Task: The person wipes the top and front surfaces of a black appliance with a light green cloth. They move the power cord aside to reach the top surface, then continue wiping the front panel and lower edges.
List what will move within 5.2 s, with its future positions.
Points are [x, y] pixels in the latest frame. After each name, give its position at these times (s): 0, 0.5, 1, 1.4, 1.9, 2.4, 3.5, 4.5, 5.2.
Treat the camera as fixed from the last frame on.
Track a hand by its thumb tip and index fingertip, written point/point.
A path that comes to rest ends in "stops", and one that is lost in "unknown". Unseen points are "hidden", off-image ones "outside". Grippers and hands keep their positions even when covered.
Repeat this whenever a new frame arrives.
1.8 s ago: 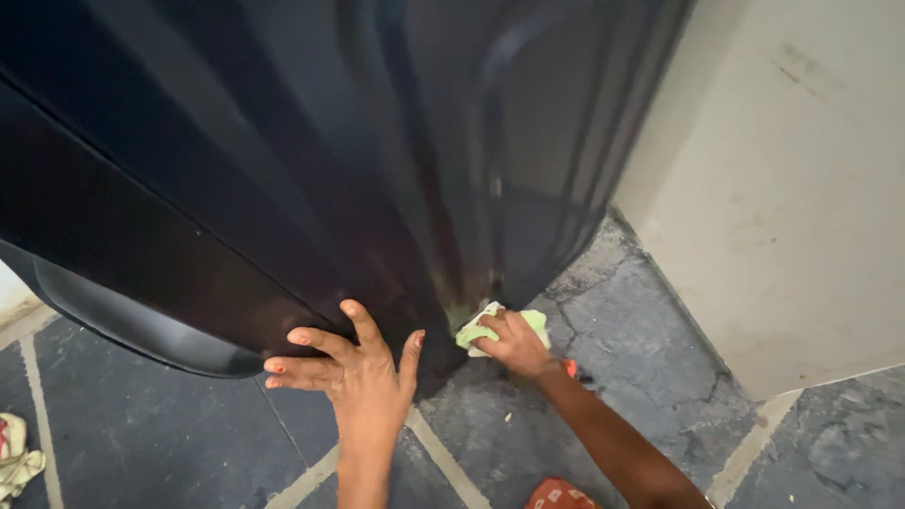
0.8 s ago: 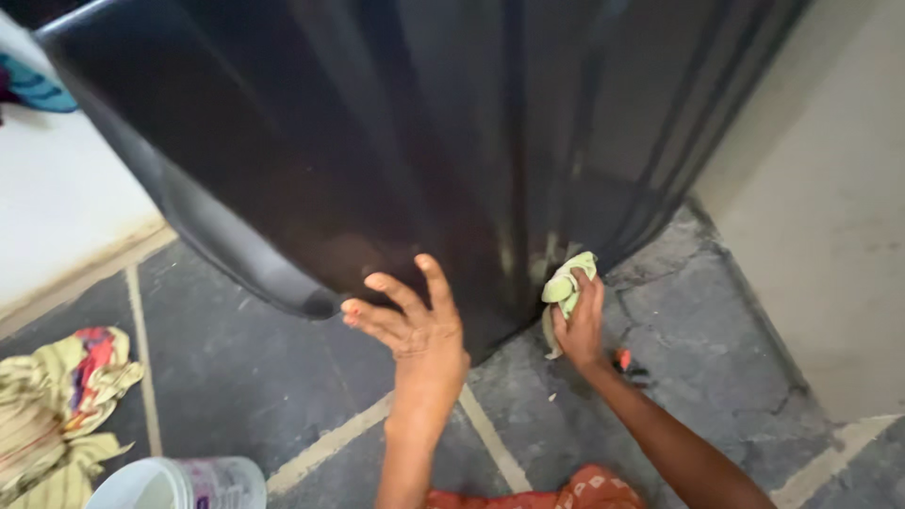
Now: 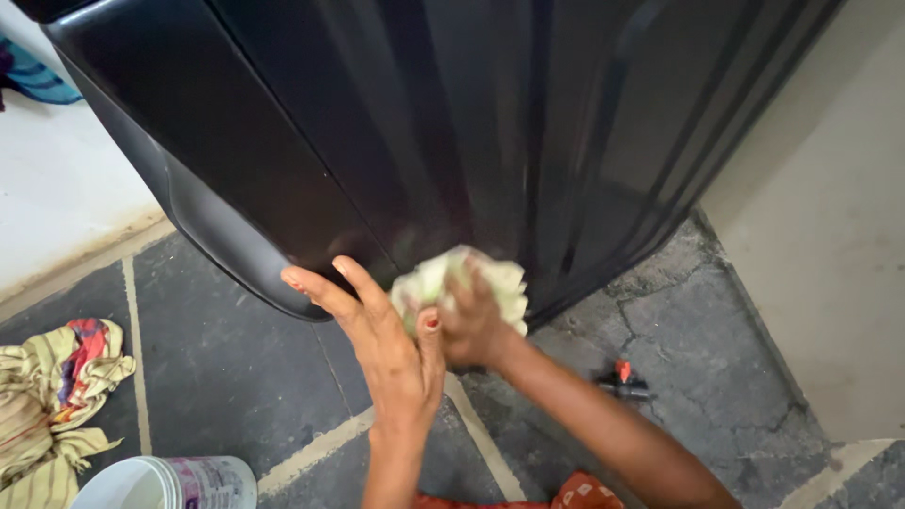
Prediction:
light green cloth: [460, 287] [484, 325] [485, 76] [449, 222] [470, 252] [383, 287] [473, 73] [474, 160] [678, 138]
left hand: [425, 308]/[346, 263] [411, 298]/[333, 265] [444, 369]/[331, 290] [396, 390]/[308, 297] [330, 410]/[259, 279] [251, 400]/[172, 307] [465, 321]/[333, 263] [462, 303]/[375, 275] [464, 298]/[373, 272]
right hand: [425, 335]/[413, 327] [478, 342]/[459, 339] [493, 15]/outside [410, 255]/[418, 250] [452, 285]/[440, 262] [359, 336]/[355, 325] [403, 160]/[429, 60] [419, 190]/[412, 185] [730, 66]/[782, 54]

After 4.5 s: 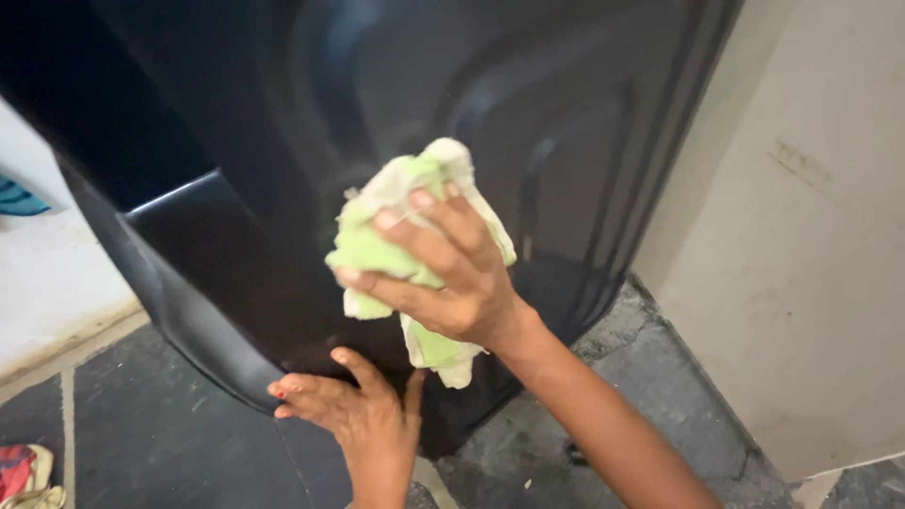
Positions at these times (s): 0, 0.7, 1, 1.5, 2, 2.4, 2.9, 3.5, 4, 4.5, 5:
light green cloth: [417, 247] [595, 204] [499, 232] [601, 236] [545, 310] [475, 320] [515, 314] [445, 313] [438, 329] [535, 184] [444, 295]
left hand: [423, 368]/[337, 352] [424, 363]/[336, 348] [416, 360]/[328, 346] [421, 359]/[325, 349] [417, 355]/[325, 347] [414, 359]/[320, 349] [423, 366]/[334, 340] [438, 388]/[346, 338] [443, 387]/[341, 331] stops
right hand: [373, 274]/[365, 274] [624, 148]/[662, 137] [464, 258]/[516, 201] [620, 203]/[651, 182] [571, 274]/[596, 267] [446, 354]/[459, 331] [497, 333]/[501, 314] [412, 351]/[402, 337] [417, 372]/[409, 360] [520, 161]/[558, 106] [422, 323]/[413, 306]

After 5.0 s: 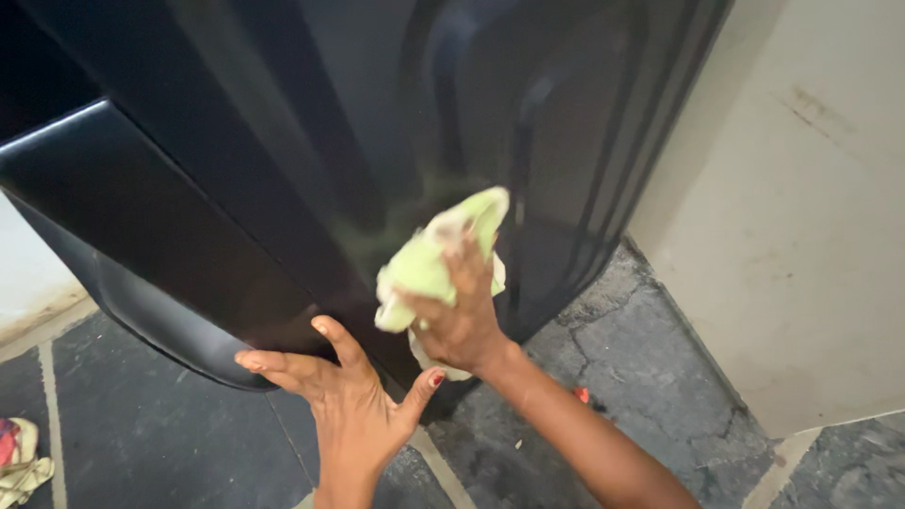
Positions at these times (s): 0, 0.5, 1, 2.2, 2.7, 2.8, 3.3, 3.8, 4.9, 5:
light green cloth: [438, 269] [460, 229] [462, 203] [370, 320] [410, 291] [413, 267] [334, 251] [415, 371] stops
left hand: [443, 376]/[318, 318] [445, 378]/[327, 316] [439, 375]/[291, 339] [393, 422]/[231, 387] [362, 424]/[234, 347] [362, 424]/[240, 343] [285, 443]/[243, 331] [266, 424]/[232, 328] [338, 349]/[234, 330] [324, 347]/[231, 328]
right hand: [414, 300]/[403, 281] [426, 264]/[435, 225] [431, 236]/[441, 180] [351, 373]/[348, 362] [389, 337]/[377, 329] [393, 314]/[363, 294] [293, 327]/[261, 278] [411, 413]/[389, 403] [375, 412]/[372, 402] [385, 415]/[384, 409]

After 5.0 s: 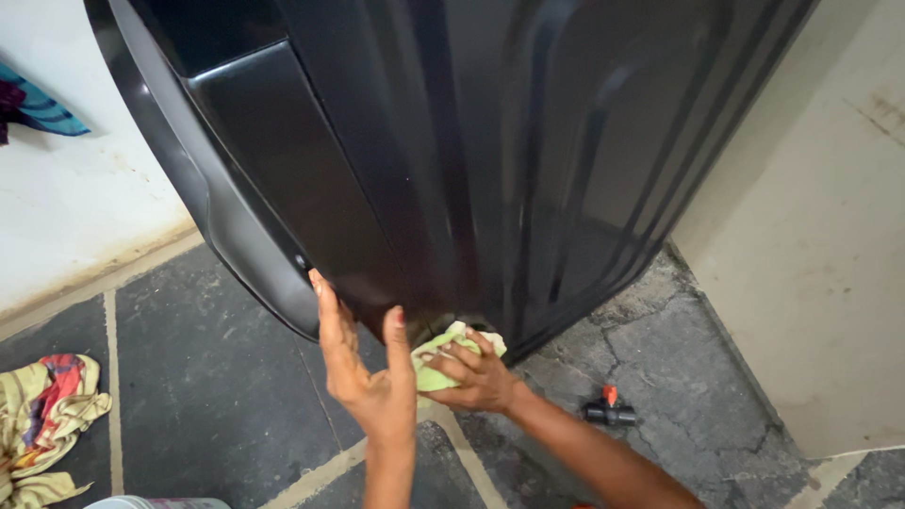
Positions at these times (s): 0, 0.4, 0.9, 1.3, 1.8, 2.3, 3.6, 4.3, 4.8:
light green cloth: [452, 353] [444, 261] [493, 335] [478, 300] [429, 263] [476, 354] [476, 299] [533, 317] [535, 238]
left hand: [398, 312]/[321, 284] [374, 312]/[322, 280] [377, 313]/[324, 282] [373, 314]/[321, 282] [372, 317]/[320, 284] [368, 316]/[317, 287] [372, 313]/[323, 286] [372, 310]/[322, 280] [366, 313]/[316, 283]
right hand: [426, 393]/[428, 386] [445, 283]/[448, 240] [435, 358]/[431, 348] [449, 329]/[453, 310] [417, 290]/[390, 262] [456, 383]/[428, 379] [446, 324]/[454, 318] [528, 334]/[525, 309] [522, 249]/[552, 196]

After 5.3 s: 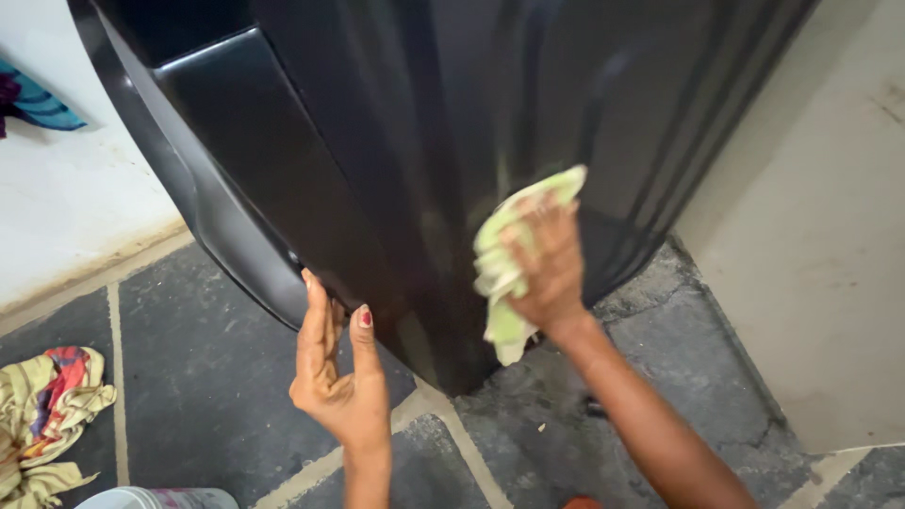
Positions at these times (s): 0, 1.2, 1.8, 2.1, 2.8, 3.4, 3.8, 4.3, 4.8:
light green cloth: [515, 252] [506, 266] [462, 231] [464, 290] [413, 227] [360, 166] [377, 200] [351, 212] [372, 14]
left hand: [362, 311]/[314, 281] [357, 314]/[308, 283] [358, 316]/[307, 285] [363, 314]/[314, 282] [352, 311]/[308, 280] [254, 264]/[234, 218] unknown
right hand: [487, 268]/[508, 232] [476, 279]/[481, 264] [430, 258]/[438, 225] [430, 324]/[417, 318] [406, 241]/[373, 198] [321, 174]/[344, 96] [339, 202]/[355, 137] [325, 213]/[289, 156] [365, 40]/outside

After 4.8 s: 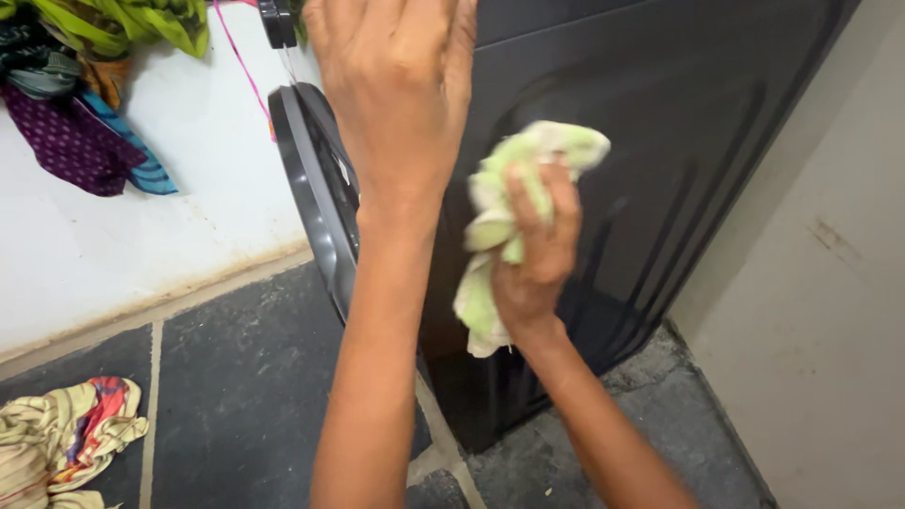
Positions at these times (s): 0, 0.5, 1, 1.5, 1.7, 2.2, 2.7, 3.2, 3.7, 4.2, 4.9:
light green cloth: [513, 215] [581, 149] [602, 118] [543, 131] [616, 117] [766, 131] [691, 191] [599, 134] [734, 117] [752, 143] [514, 314]
left hand: [463, 0]/outside outside outside [441, 31]/[426, 4] [445, 31]/[431, 11] [439, 13]/[426, 13] [445, 9]/outside [459, 17]/outside [467, 6]/outside [445, 9]/outside [455, 28]/[420, 43]
right hand: [501, 220]/[509, 178] [566, 131]/[604, 72] [573, 107]/[605, 48] [492, 148]/[484, 123] [567, 117]/[584, 74] [833, 58]/[882, 11] [717, 163]/[779, 117] [548, 173]/[541, 124] [747, 66]/[792, 7] [841, 54]/[886, 26] [479, 323]/[512, 282]

